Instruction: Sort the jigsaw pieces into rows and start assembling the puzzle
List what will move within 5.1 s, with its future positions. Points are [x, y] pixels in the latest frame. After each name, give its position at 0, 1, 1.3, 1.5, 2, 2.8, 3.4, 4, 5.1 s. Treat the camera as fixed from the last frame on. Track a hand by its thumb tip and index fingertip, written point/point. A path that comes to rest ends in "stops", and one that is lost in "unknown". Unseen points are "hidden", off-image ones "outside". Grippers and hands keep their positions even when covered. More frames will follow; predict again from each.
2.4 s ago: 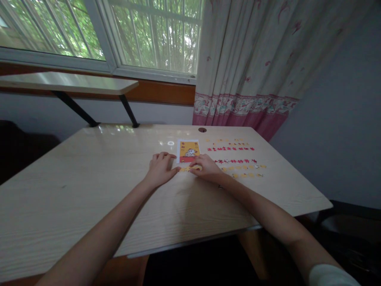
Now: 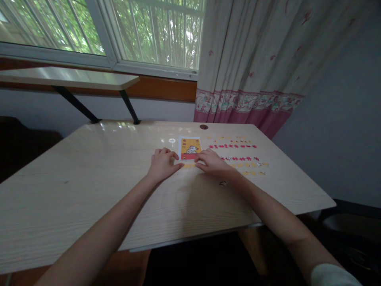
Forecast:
left hand: [183, 164]/[177, 159] [182, 163]/[176, 160] [178, 161]/[172, 159] [178, 163]/[172, 160] [175, 160]/[172, 158] [170, 165]/[178, 165] [170, 165]/[178, 165] [170, 166]/[178, 165] [169, 163]/[174, 161]
right hand: [196, 165]/[194, 163] [196, 167]/[197, 165] [196, 166]/[196, 164] [197, 168]/[192, 166] [203, 165]/[198, 162] [207, 164]/[200, 163] [207, 163]/[202, 163] [207, 164]/[202, 163] [229, 147]/[227, 147]

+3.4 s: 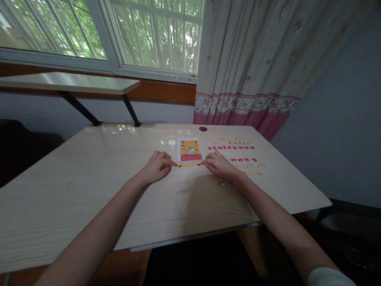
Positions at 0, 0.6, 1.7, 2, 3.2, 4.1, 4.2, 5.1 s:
yellow and red jigsaw piece: [230, 143] [230, 143] [230, 143] [230, 143] [230, 140] [224, 142] [208, 147] [184, 163]
left hand: [169, 167]/[177, 166] [170, 168]/[178, 166] [169, 165]/[174, 163] [168, 165]/[174, 163] [168, 164]/[174, 163] [170, 165]/[176, 163] [174, 166]/[179, 164] [181, 165]/[180, 166]
right hand: [206, 165]/[201, 164] [205, 165]/[201, 164] [228, 148]/[226, 149] unknown

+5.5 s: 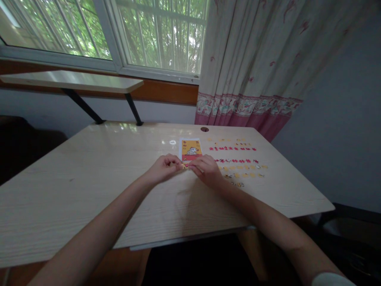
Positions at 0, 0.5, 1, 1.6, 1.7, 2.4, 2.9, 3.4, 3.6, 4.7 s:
left hand: [183, 165]/[182, 167] [175, 164]/[180, 163] [178, 166]/[179, 163] [177, 165]/[179, 162] [175, 164]/[178, 162] stops
right hand: [190, 166]/[188, 166] [184, 167]/[185, 167] [185, 168]/[185, 167] [188, 167]/[187, 167] [193, 164]/[192, 165] [201, 163]/[199, 163] stops

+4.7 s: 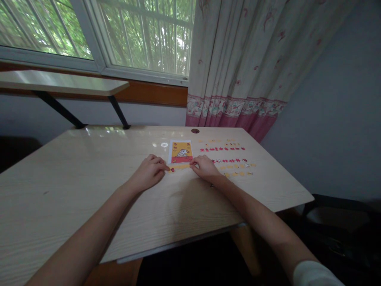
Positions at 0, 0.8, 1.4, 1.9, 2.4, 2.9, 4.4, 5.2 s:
yellow and red jigsaw piece: [226, 145] [225, 143] [225, 142] [212, 147] [175, 167] [172, 167] [173, 170] [173, 170]
left hand: [163, 170]/[170, 170] [166, 172]/[170, 173] [166, 172]/[170, 173] [165, 170]/[172, 170] [174, 169]/[174, 172] [171, 165]/[170, 168] [166, 169]/[171, 168] [167, 171]/[171, 169]
right hand: [192, 166]/[191, 165] [218, 148]/[216, 148] [228, 145]/[225, 143] [214, 145]/[213, 146] [174, 168]/[177, 168] [178, 169]/[176, 162] [174, 177]/[175, 172] [174, 180]/[172, 176]

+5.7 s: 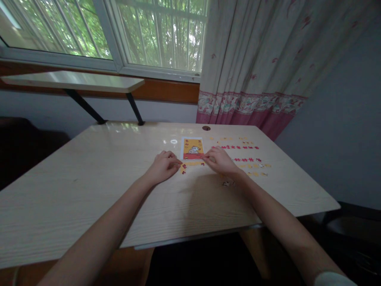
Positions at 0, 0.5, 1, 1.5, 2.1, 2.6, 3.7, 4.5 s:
yellow jigsaw piece with red spot: [218, 142] [218, 142] [218, 142] [218, 142] [218, 142] [218, 142] [218, 142] [200, 149]
right hand: [204, 158]/[202, 158] [206, 161]/[203, 161] [205, 160]/[204, 163] [205, 162]/[203, 163] [205, 163]/[203, 164] [205, 163]/[203, 164] [220, 143]/[218, 142] [200, 150]/[201, 150]

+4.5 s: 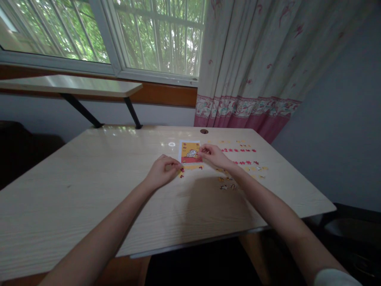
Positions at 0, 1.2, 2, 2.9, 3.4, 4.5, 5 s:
yellow jigsaw piece with red spot: [198, 153] [184, 168] [183, 180] stops
left hand: [180, 166]/[181, 167] [179, 163]/[179, 165] [180, 177]/[180, 167] [180, 177]/[179, 167] [179, 175]/[179, 167] [178, 173]/[181, 168] [177, 171]/[180, 168]
right hand: [198, 154]/[200, 153] [188, 169]/[188, 168] [188, 179]/[188, 179] [187, 180]/[185, 180] [190, 177]/[188, 177] [203, 166]/[202, 166] [203, 166]/[202, 165]

